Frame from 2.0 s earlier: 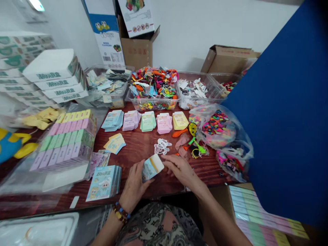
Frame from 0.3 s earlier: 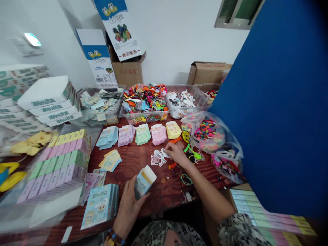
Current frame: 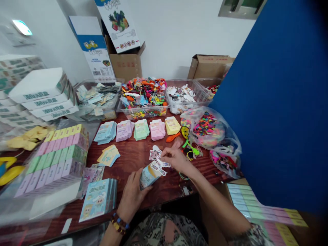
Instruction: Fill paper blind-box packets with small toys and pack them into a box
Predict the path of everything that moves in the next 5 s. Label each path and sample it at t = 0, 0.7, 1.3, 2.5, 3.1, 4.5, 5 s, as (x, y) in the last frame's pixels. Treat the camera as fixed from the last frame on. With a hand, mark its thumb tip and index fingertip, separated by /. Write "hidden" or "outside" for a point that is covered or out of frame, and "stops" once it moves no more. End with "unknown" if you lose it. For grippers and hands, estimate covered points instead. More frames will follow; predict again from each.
light blue paper packet: (150, 175) (151, 176) (150, 175) (152, 174) (153, 176) (156, 178) (158, 177)
white cartoon sticker: (160, 165) (158, 172) hidden hidden hidden hidden hidden
dusty pink balloon: (177, 143) (177, 143) (177, 143) (179, 145) (171, 150) stops
small red-orange toy: (175, 158) (175, 158) (175, 158) (175, 158) (175, 158) (162, 168) hidden
left hand: (149, 184)/(145, 170) (149, 186)/(146, 167) (150, 183)/(145, 167) (154, 184)/(148, 168) (155, 186)/(149, 168) (159, 187)/(155, 169) (160, 186)/(155, 168)
right hand: (161, 159)/(162, 159) (155, 167)/(153, 168) (169, 161)/(169, 164) (181, 145)/(181, 146) (182, 155)/(179, 155) (163, 170)/(162, 169) (165, 173)/(158, 169)

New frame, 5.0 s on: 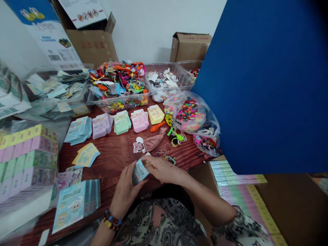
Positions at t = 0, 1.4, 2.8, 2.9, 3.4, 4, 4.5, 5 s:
small brown trinket: hidden hidden (165, 158) (164, 157) (147, 161) hidden hidden hidden
right hand: (147, 165)/(140, 162) (146, 158)/(143, 162) (165, 160)/(166, 156) (164, 159)/(166, 157) (150, 156)/(147, 158) (154, 159)/(149, 158) (144, 170)/(142, 165) (145, 171)/(142, 160)

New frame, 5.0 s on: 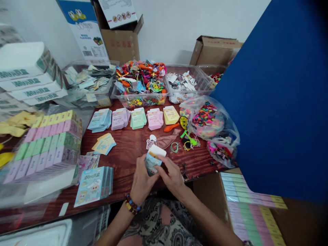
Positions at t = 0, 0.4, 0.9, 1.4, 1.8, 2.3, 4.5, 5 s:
light blue paper packet: (154, 161) (154, 172) (152, 175) (152, 178) (152, 179) (153, 179) (83, 191) (83, 191)
left hand: (157, 169)/(149, 155) (149, 170)/(148, 158) (149, 172)/(148, 162) (150, 174)/(144, 166) (150, 174)/(145, 165) (151, 173)/(151, 162) unknown
right hand: (158, 168)/(156, 157) (160, 163)/(156, 159) (158, 164)/(154, 158) (155, 164)/(151, 164) (155, 165)/(149, 163) (159, 170)/(153, 167) (95, 133)/(100, 129) (96, 129)/(100, 129)

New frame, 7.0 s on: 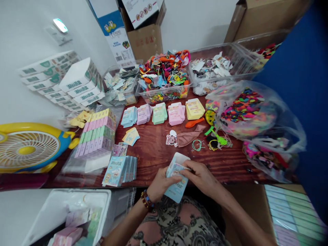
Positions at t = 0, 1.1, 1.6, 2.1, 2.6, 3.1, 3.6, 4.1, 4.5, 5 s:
light blue paper packet: (177, 178) (174, 182) (170, 184) (169, 184) (170, 183) (169, 182) (176, 167) (156, 173) (155, 181) (159, 181)
left hand: (182, 178)/(181, 174) (171, 178)/(172, 163) (168, 179)/(166, 165) (167, 179)/(165, 163) (168, 177)/(169, 161) (168, 177)/(170, 163) (165, 169)/(164, 154) (164, 182)/(154, 160) (159, 192)/(153, 169) (163, 195)/(157, 170)
right hand: (181, 170)/(187, 177) (179, 167)/(179, 170) (176, 163)/(173, 165) (174, 166)/(168, 164) (176, 170)/(171, 163) (176, 173)/(174, 167) (182, 159)/(181, 157) (153, 151)/(155, 154) (129, 146)/(133, 135) (136, 147)/(137, 138)

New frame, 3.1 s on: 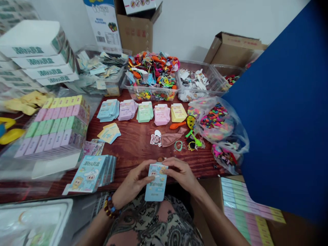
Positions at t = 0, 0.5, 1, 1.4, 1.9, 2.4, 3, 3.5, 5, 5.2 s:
light blue paper packet: (156, 182) (162, 167) (141, 173) (139, 182) (143, 181) (145, 164) (149, 163) (147, 166) (151, 156) (158, 157)
yellow and blue card: (110, 133) (110, 133) (110, 133) (110, 133) (112, 138) (153, 143) hidden hidden hidden hidden
left hand: (155, 177)/(156, 162) (152, 169)/(150, 154) (149, 182)/(139, 160) (142, 194)/(135, 170) (145, 196)/(141, 171) (143, 176)/(139, 159) (145, 173)/(144, 153) (144, 175)/(142, 157) (152, 163)/(148, 149) (156, 164)/(153, 149)
right hand: (163, 172)/(161, 166) (168, 159)/(167, 157) (138, 150)/(140, 154) (107, 145)/(113, 132) (116, 146)/(118, 135) (159, 138)/(158, 137) (160, 145)/(155, 142) (152, 137)/(151, 135) (161, 153)/(156, 153) (185, 146)/(181, 145)

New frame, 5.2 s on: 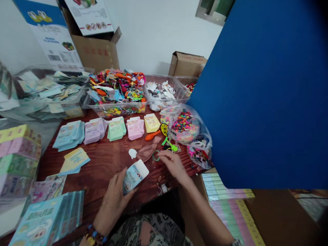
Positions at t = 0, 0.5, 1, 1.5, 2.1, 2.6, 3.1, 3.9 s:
light blue paper packet: (135, 176) (137, 180) (135, 182) (139, 181) (138, 182) (137, 182) (133, 185) (131, 183)
lime green hand-shaped toy: (171, 145) (168, 156) (168, 168) stops
black and yellow toy: (169, 150) (169, 150) (169, 150) (166, 153) (166, 161) (149, 171) (140, 179) (137, 174)
left hand: (133, 185)/(128, 169) (135, 190)/(130, 171) (134, 193)/(129, 173) (138, 190)/(134, 171) (137, 193)/(133, 173) (136, 193)/(132, 174) (134, 195)/(131, 174) (132, 191)/(127, 173)
right hand: (160, 156)/(157, 157) (172, 160)/(170, 157) (165, 151)/(165, 151) (168, 149)/(165, 146) (167, 160)/(163, 162) (156, 172)/(152, 166) (142, 180)/(134, 171) (141, 176)/(133, 173)

